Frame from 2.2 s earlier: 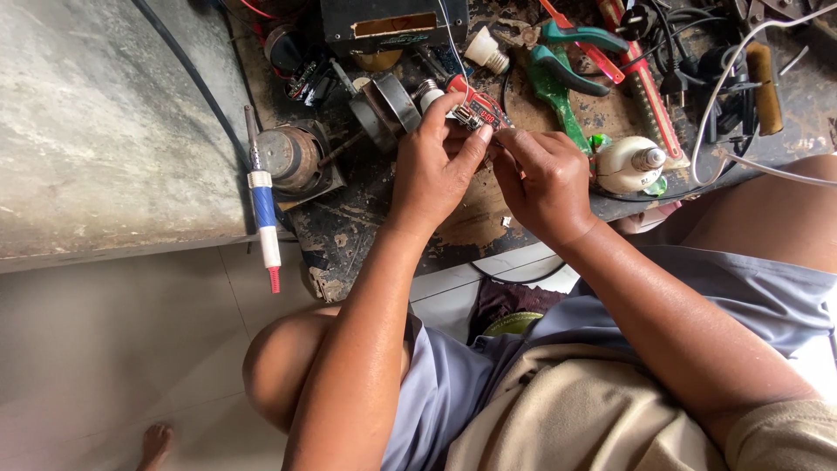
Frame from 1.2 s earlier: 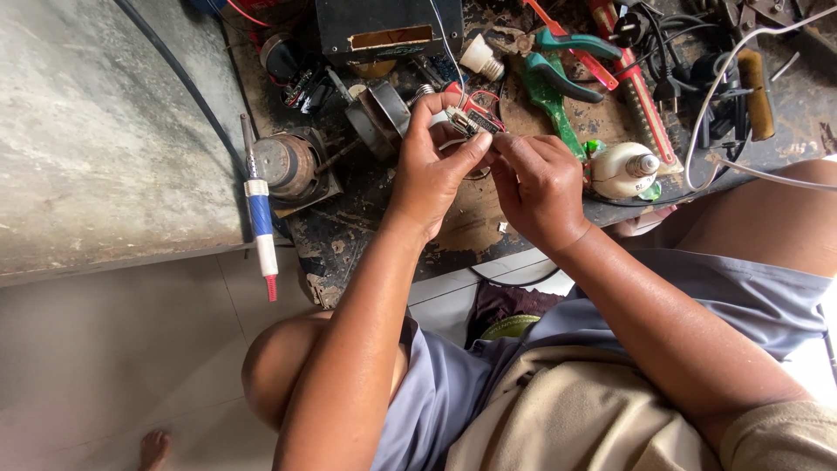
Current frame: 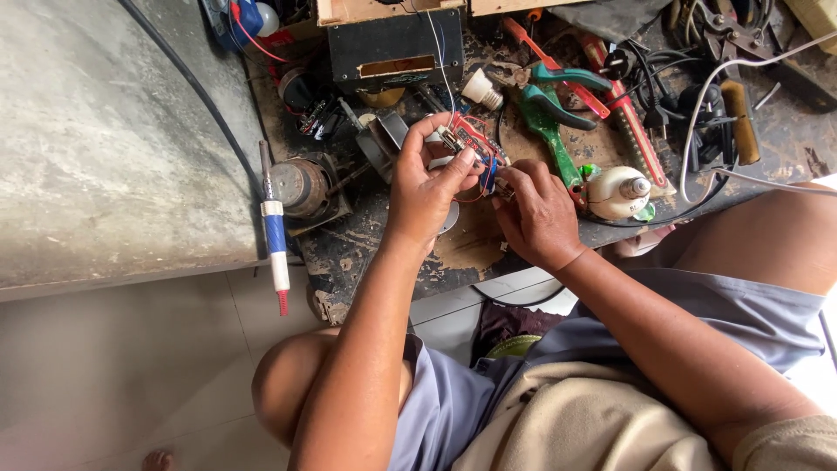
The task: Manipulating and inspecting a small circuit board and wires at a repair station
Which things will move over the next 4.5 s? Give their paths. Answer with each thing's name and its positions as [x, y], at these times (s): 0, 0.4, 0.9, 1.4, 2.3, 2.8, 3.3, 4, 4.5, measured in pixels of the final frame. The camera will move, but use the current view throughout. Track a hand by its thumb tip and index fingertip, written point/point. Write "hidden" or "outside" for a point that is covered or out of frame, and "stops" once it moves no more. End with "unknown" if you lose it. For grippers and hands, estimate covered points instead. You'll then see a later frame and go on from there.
small circuit board with USB port and wires: [460, 144] [455, 145] [453, 142] [466, 136] [469, 129] [467, 129] [462, 129] [457, 137] [456, 139]
left hand: [469, 150]/[447, 117] [466, 154]/[442, 120] [457, 147]/[431, 114] [475, 148]/[449, 105] [475, 144]/[456, 107] [471, 142]/[451, 100] [472, 144]/[448, 104] [457, 151]/[433, 113] [462, 155]/[440, 116]

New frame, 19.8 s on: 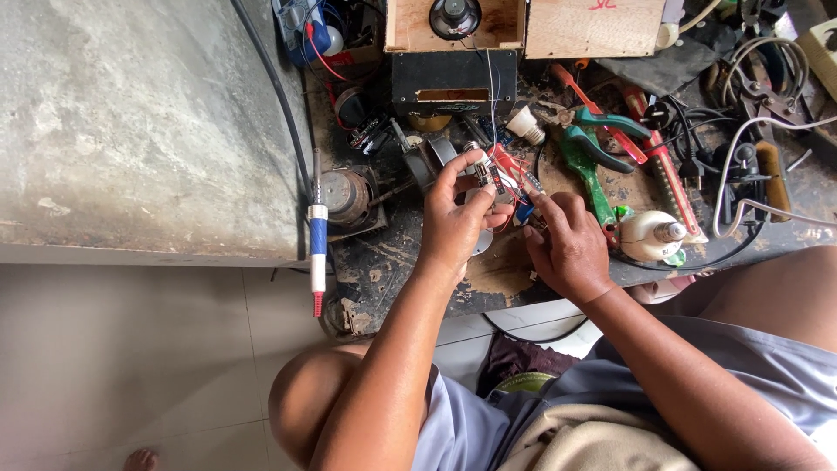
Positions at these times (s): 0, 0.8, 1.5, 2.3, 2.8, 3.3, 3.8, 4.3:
small circuit board with USB port and wires: [488, 174] [486, 175] [487, 176] [483, 176] [480, 177] [492, 180] [507, 183] [511, 178]
left hand: [487, 188]/[479, 151] [486, 190]/[477, 151] [485, 189]/[478, 149] [481, 180]/[475, 151] [473, 173]/[472, 149] [486, 174]/[485, 144] [499, 177]/[496, 146] [507, 174]/[505, 146]
right hand: [528, 229]/[533, 191] [529, 226]/[534, 190] [529, 227]/[533, 189] [527, 229]/[530, 191] [532, 222]/[530, 206] [505, 183]/[503, 182] [519, 192]/[508, 191] [526, 182]/[515, 186]

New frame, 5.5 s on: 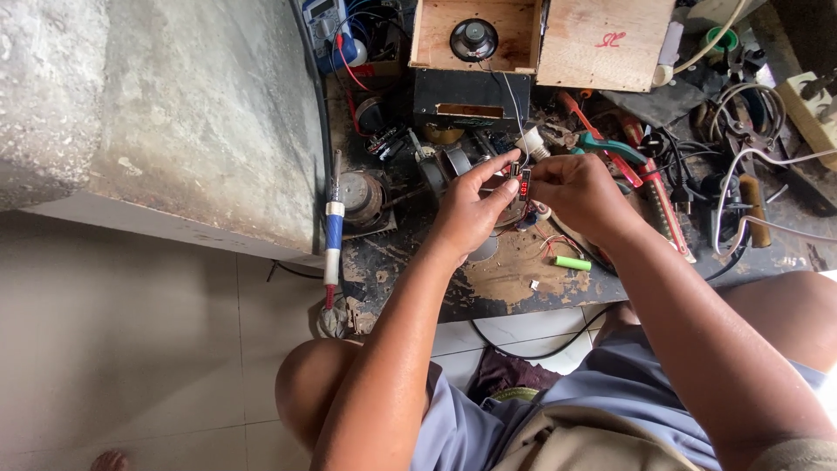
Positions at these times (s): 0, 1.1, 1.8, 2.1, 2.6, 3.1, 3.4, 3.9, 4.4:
small circuit board with USB port and wires: [521, 183] [522, 180] [523, 182] [525, 183] [526, 180] [517, 172] [484, 164] [495, 171] [498, 172]
left hand: [515, 182]/[519, 146] [517, 177]/[519, 146] [518, 178]/[519, 150] [520, 180]/[522, 150] [522, 176]/[520, 149] [521, 173]/[514, 147] [485, 159]/[481, 135] [494, 171]/[495, 139] [498, 172]/[500, 140]
right hand: [524, 191]/[521, 184] [528, 187]/[523, 178] [523, 187]/[523, 183] [524, 189]/[521, 185] [532, 190]/[523, 187] [538, 187]/[530, 179] [537, 185]/[534, 179] [512, 178]/[509, 174] [513, 181]/[509, 175]

